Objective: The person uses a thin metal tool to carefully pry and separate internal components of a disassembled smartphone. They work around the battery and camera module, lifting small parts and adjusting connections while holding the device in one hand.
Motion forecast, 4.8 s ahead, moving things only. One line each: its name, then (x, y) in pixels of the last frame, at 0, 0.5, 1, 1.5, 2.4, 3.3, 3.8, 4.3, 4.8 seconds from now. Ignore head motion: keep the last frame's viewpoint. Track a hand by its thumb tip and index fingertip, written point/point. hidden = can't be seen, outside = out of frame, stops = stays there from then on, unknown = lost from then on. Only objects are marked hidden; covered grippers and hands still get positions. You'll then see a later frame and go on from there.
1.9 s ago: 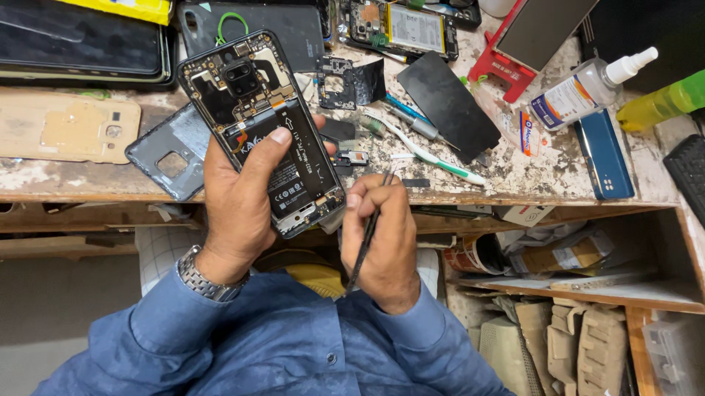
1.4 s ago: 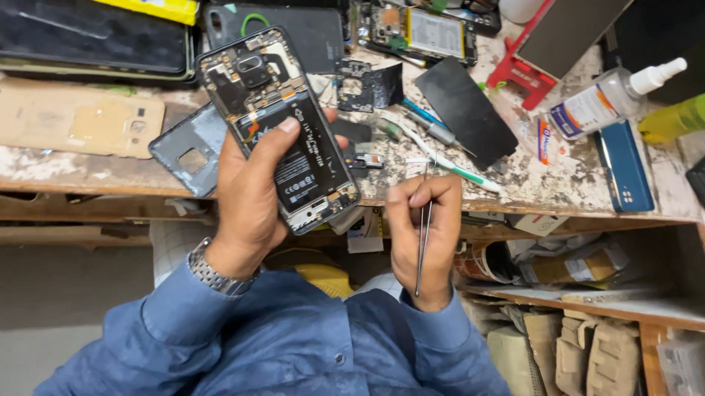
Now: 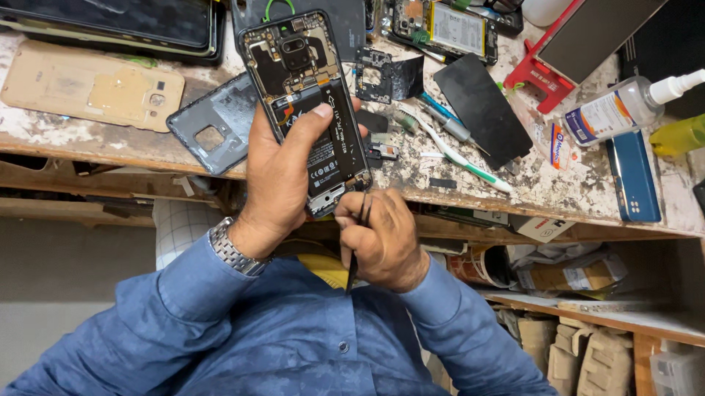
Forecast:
opened smartphone with exposed battery: (305, 113) (305, 111) (328, 141) (337, 139) (338, 138) (340, 137) (339, 137) (338, 136) (332, 135)
black metal tweezers: (358, 239) (438, 258) (396, 264) (400, 282) (380, 280) (362, 278) (368, 280) (362, 277) (357, 276)
left hand: (319, 107)/(322, 82) (317, 106)/(324, 83) (296, 63)/(371, 96) (308, 72)/(380, 107) (311, 73)/(382, 103) (314, 75)/(380, 110) (309, 75)/(377, 107) (309, 78)/(376, 110) (301, 75)/(369, 103)
right hand: (340, 225)/(349, 229) (423, 232)/(403, 215) (363, 260)/(375, 241) (354, 263)/(366, 257) (343, 268)/(349, 257) (321, 259)/(324, 249) (328, 265)/(329, 253) (323, 263)/(325, 252) (319, 264)/(319, 255)

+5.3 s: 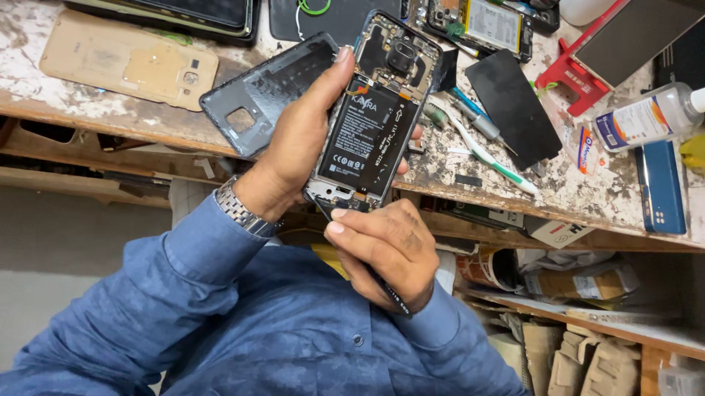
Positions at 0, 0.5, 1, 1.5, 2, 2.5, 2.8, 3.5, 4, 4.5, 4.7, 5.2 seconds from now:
opened smartphone with exposed battery: (373, 114) (367, 109) (366, 108) (350, 103) (349, 101) (333, 94) (305, 88) (301, 101) (301, 107) (295, 105) stops
black metal tweezers: (363, 260) (508, 246) (516, 230) (383, 245) (354, 246) (459, 217) (422, 209) (425, 195) (424, 190) (419, 181) (422, 184) (422, 177)
left hand: (340, 51)/(411, 89) (324, 49)/(403, 85) (318, 50)/(398, 81) (294, 61)/(381, 78) (292, 59)/(379, 73) (268, 74)/(365, 70) (260, 123)/(342, 78) (256, 145)/(336, 88) (259, 148)/(337, 96) (255, 146)/(334, 96) (251, 144)/(333, 94) (250, 141)/(330, 91)
right hand: (333, 235)/(337, 229) (492, 226)/(499, 219) (535, 223)/(501, 214) (354, 219)/(361, 200) (358, 202)/(361, 200) (419, 194)/(437, 173) (381, 196)/(404, 139) (386, 182)/(400, 139) (389, 175)/(397, 140) (385, 175)/(391, 142) (389, 169)/(390, 144) (388, 167)/(389, 145)

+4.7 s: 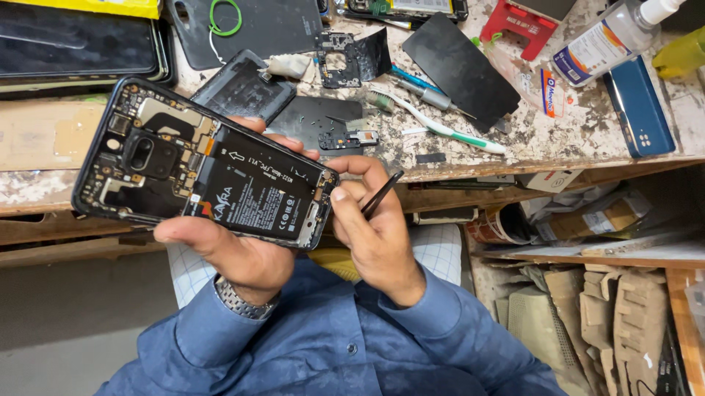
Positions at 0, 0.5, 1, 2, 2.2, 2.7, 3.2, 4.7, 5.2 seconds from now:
opened smartphone with exposed battery: (208, 165) (205, 162) (199, 162) (210, 163) (220, 155) (227, 153) (236, 144) (266, 150) (249, 143)
black metal tweezers: (376, 199) (374, 192) (379, 194) (384, 188) (393, 178) (366, 198) (386, 198) (368, 228) (488, 199)
left hand: (155, 235)/(250, 137) (153, 231)/(246, 135) (131, 227)/(230, 129) (148, 222)/(256, 132) (139, 188)/(263, 127) (150, 181)/(264, 118) (162, 159)/(288, 117) (230, 176)/(295, 117) (161, 123)/(275, 96)
right hand: (336, 193)/(332, 165) (335, 192)/(332, 166) (337, 205)/(333, 173) (346, 179)/(336, 174) (358, 173)/(341, 172) (351, 187)/(357, 190) (358, 191)/(351, 188) (367, 206)/(370, 199) (439, 171)/(438, 190)

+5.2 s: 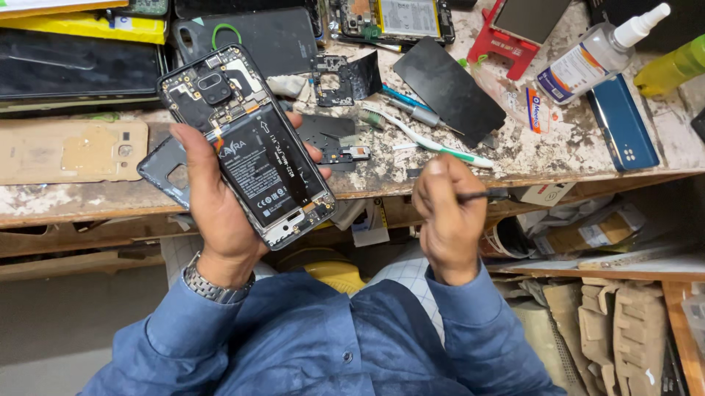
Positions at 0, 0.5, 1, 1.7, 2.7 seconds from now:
opened smartphone with exposed battery: (248, 147) (248, 148) (256, 153) (261, 156) (277, 160)
black metal tweezers: (474, 197) (383, 193) (372, 200) (420, 142) (380, 119)
left hand: (167, 129)/(272, 105) (169, 137)/(284, 116) (175, 133)/(293, 119) (169, 122)/(308, 124) (201, 126)/(302, 118)
right hand: (427, 172)/(427, 190) (345, 204)/(336, 196) (355, 182)/(342, 205) (406, 149)/(414, 134) (377, 123)/(382, 110)

